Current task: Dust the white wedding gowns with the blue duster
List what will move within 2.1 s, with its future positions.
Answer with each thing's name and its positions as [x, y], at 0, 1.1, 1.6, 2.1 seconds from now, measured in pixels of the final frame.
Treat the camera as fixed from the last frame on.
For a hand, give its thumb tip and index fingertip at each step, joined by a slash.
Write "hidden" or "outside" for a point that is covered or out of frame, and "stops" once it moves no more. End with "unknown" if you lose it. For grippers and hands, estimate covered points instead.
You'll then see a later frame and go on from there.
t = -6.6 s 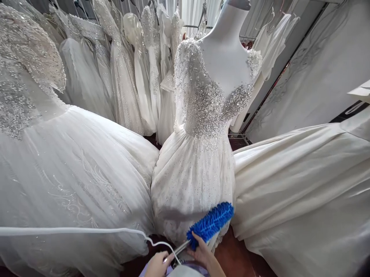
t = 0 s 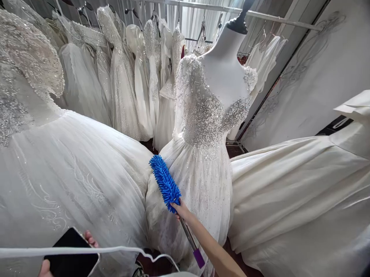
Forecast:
blue microfiber duster: [170, 194] [174, 183] stops
black smartphone: [72, 255] [74, 253] [68, 261] [58, 268]
left hand: [58, 247]/[86, 230] [75, 243]/[81, 235] [74, 254]/[71, 249] [45, 263]/[59, 254]
right hand: [169, 201]/[172, 199] [173, 194]/[177, 195] [173, 195]/[177, 195] [173, 197]/[177, 197]

